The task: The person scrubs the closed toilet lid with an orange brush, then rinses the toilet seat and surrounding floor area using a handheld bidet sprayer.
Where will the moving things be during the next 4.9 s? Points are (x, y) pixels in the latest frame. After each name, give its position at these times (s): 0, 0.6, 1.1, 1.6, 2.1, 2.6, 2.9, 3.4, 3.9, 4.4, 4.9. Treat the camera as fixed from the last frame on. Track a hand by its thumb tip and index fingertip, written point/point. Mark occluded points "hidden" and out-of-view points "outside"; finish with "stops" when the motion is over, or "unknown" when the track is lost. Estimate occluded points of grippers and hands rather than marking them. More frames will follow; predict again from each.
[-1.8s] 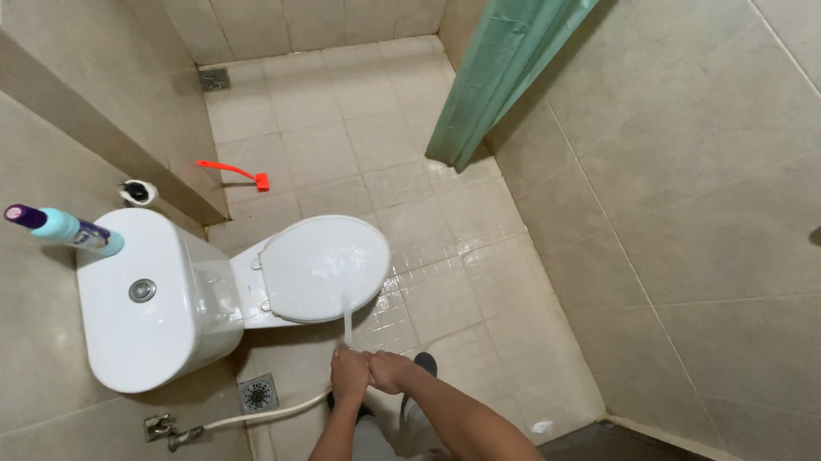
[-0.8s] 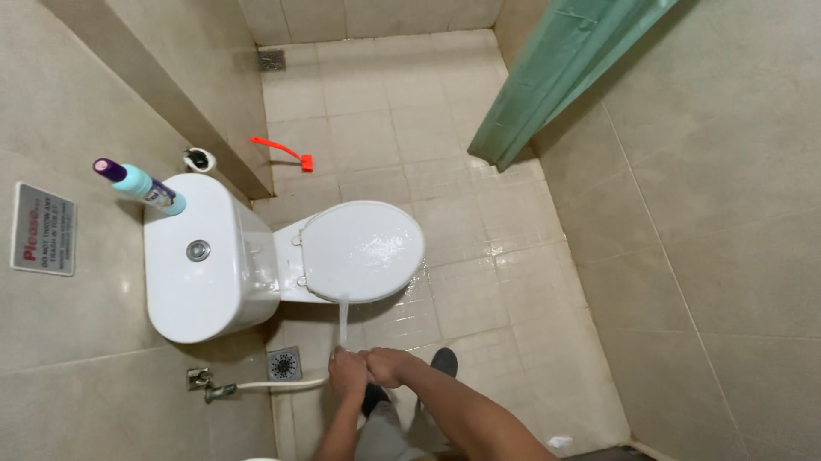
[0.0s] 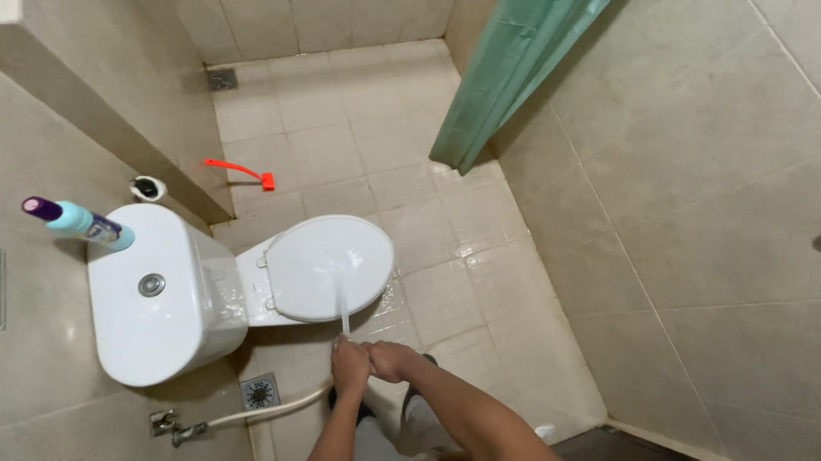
white handheld bidet sprayer with hose: (351, 348) (383, 327) (298, 348) (337, 302) (396, 261) (309, 249) (269, 259) (276, 254) (278, 227) (222, 186) (162, 171)
left hand: (354, 343)/(344, 337) (394, 325)/(378, 312) (299, 343)/(289, 336) (345, 300)/(330, 289) (402, 259)/(395, 248) (314, 249)/(305, 238) (270, 256)/(262, 248) (276, 249)/(266, 243) (279, 225)/(264, 220) (223, 186)/(194, 174) (165, 171)/(132, 154)
right hand: (364, 368)/(366, 352) (394, 347)/(394, 335) (314, 370)/(311, 353) (349, 323)/(349, 309) (404, 284)/(398, 264) (319, 272)/(319, 259) (283, 277)/(283, 266) (289, 273)/(289, 259) (298, 245)/(290, 235) (245, 211)/(224, 194) (206, 200)/(190, 187)

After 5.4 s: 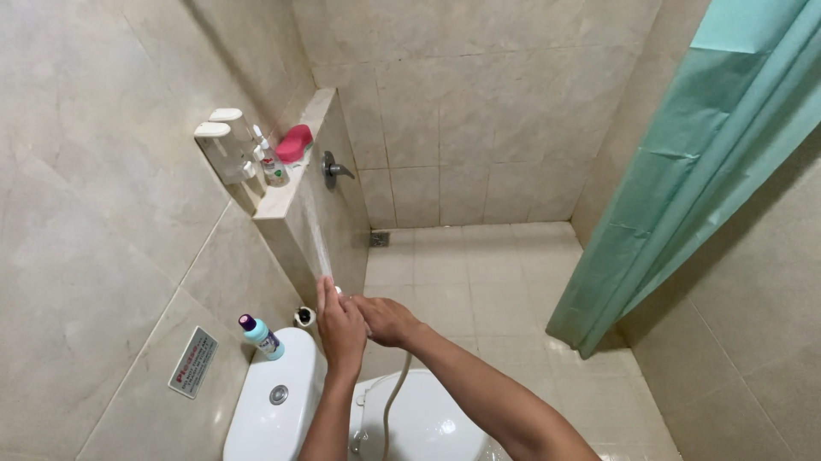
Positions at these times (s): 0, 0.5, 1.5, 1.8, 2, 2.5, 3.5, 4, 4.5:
white handheld bidet sprayer with hose: (340, 295) (301, 315) (325, 302) (328, 306) (331, 297) (340, 290) (333, 282) (336, 275) (333, 268)
left hand: (340, 295)/(327, 276) (299, 315)/(283, 298) (323, 303)/(308, 284) (325, 307)/(312, 287) (331, 299)/(317, 279) (339, 292)/(324, 270) (333, 285)/(319, 264) (336, 277)/(322, 255) (332, 270)/(317, 248)
right hand: (353, 320)/(353, 309) (320, 339)/(315, 326) (340, 327)/(326, 306) (342, 330)/(333, 310) (346, 324)/(341, 311) (351, 316)/(342, 297) (350, 310)/(337, 292) (346, 298)/(345, 291) (349, 299)/(337, 274)

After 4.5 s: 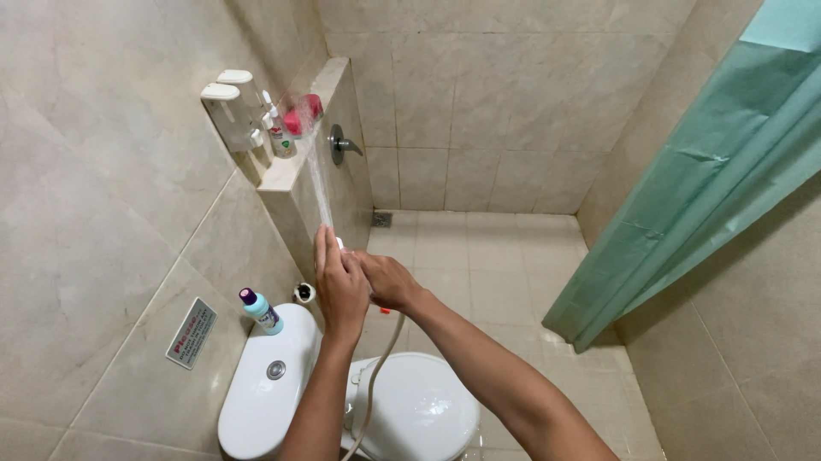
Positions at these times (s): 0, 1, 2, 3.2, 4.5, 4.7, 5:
white handheld bidet sprayer with hose: (343, 248) (356, 242) (350, 311) (349, 307) (327, 292) (333, 293) (332, 305)
left hand: (343, 251)/(328, 227) (358, 244)/(345, 218) (343, 306)/(332, 290) (345, 306)/(330, 288) (329, 296)/(311, 271) (335, 296)/(318, 273) (328, 304)/(314, 288)
right hand: (356, 282)/(345, 255) (366, 272)/(357, 249) (358, 326)/(360, 315) (356, 325)/(362, 319) (335, 310)/(335, 305) (341, 309)/(340, 305) (340, 324)/(344, 315)

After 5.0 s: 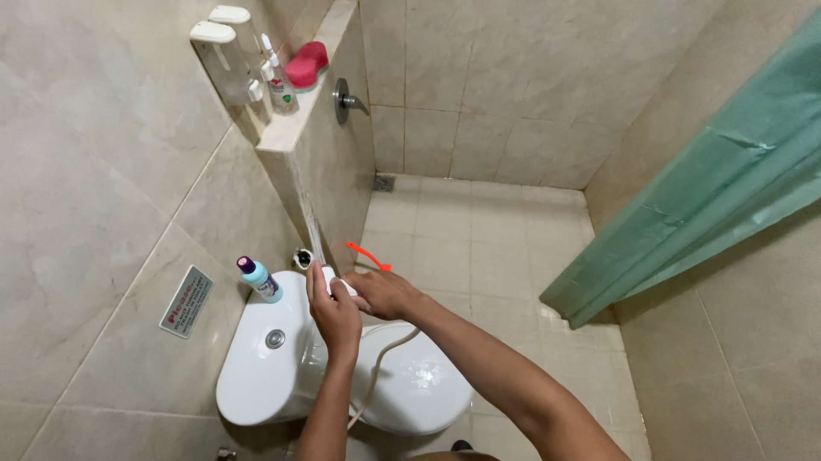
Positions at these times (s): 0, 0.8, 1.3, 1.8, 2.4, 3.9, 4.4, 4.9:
white handheld bidet sprayer with hose: (335, 280) (296, 356) (295, 342) (323, 334) (344, 340) (381, 292) (392, 299) (424, 296)
left hand: (332, 280)/(317, 261) (293, 360)/(273, 349) (291, 345)/(272, 332) (322, 336)/(305, 322) (341, 341)/(328, 327) (379, 294)/(368, 272) (387, 300)/(380, 280) (419, 296)/(414, 278)
right hand: (343, 300)/(347, 290) (313, 377)/(320, 355) (311, 362)/(317, 344) (336, 355)/(340, 342) (354, 358)/(361, 347) (388, 317)/(392, 305) (398, 319)/(402, 307) (427, 322)/(429, 308)

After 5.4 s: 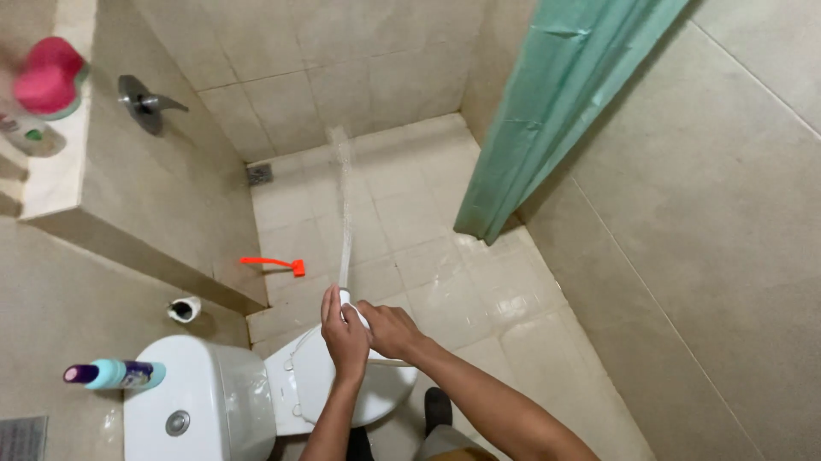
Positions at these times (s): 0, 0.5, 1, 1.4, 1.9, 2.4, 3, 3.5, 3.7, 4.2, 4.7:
white handheld bidet sprayer with hose: (350, 305) (321, 301) (325, 317) (341, 316) (354, 306) (339, 294) (313, 289) (311, 289) (314, 302) (313, 304) (309, 319)
left hand: (344, 305)/(338, 286) (314, 301)/(312, 282) (319, 316)/(317, 297) (334, 316)/(335, 297) (346, 305)/(348, 286) (333, 295)/(330, 276) (311, 286)/(304, 268) (307, 286)/(302, 268) (312, 298)/(307, 281) (311, 301)/(308, 283) (304, 287)/(317, 281)
right hand: (358, 323)/(361, 311) (323, 319)/(335, 312) (324, 331)/(338, 323) (340, 332)/(355, 328) (352, 322)/(368, 315) (337, 316)/(357, 310) (314, 312)/(330, 303) (315, 310)/(327, 302) (319, 325)/(331, 314) (314, 325)/(331, 318) (298, 339)/(319, 326)

